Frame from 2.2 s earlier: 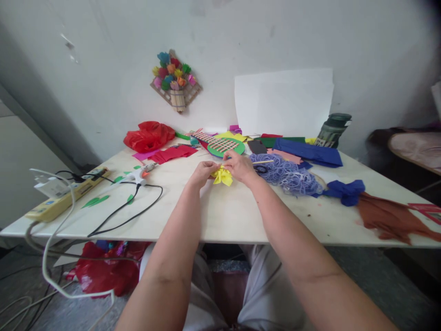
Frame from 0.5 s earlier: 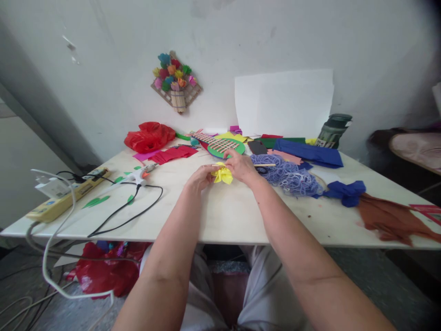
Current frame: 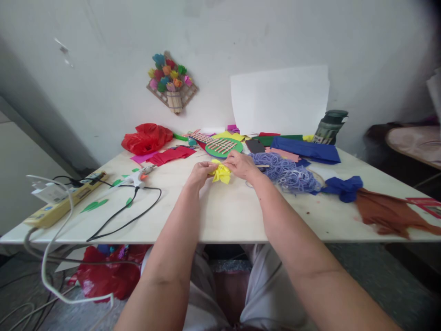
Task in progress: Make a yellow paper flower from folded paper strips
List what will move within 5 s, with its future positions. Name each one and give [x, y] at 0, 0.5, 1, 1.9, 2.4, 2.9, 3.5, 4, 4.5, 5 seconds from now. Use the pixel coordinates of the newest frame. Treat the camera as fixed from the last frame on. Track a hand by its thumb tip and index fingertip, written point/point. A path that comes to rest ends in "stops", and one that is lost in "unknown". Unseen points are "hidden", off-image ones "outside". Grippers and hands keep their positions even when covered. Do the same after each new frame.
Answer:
yellow paper flower: [221, 173] [222, 174] [220, 173] [220, 171] [217, 169] [213, 166] [209, 162] [216, 162] [220, 163] [223, 163]
thin wooden stick: [241, 165] [240, 165] [239, 165] [238, 163] [242, 163] [246, 162] [249, 171] [241, 162] [239, 160] hidden
left hand: [219, 166]/[217, 167] [220, 167]/[218, 168] [218, 168]/[219, 163] [217, 168]/[219, 164] [214, 166]/[215, 162] [209, 163]/[209, 160] [201, 162]/[204, 157] [206, 166]/[211, 158] [213, 166]/[216, 159] [213, 162]/[218, 159]
right hand: [225, 164]/[223, 164] [224, 166]/[223, 166] [224, 163]/[221, 165] [224, 163]/[221, 160] [225, 162]/[223, 160] [229, 161]/[229, 162] [233, 166]/[233, 167] [233, 161]/[234, 166] [231, 158]/[230, 165] [232, 159]/[233, 161]

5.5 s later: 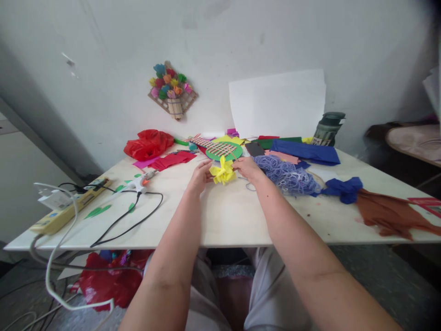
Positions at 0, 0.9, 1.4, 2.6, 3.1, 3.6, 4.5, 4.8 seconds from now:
left hand: [213, 164]/[213, 161] [220, 173]/[219, 173] stops
right hand: [232, 165]/[233, 167] [229, 169]/[231, 171] [228, 159]/[228, 168] [225, 173]/[225, 170] [226, 172]/[225, 170] [227, 169]/[227, 170] stops

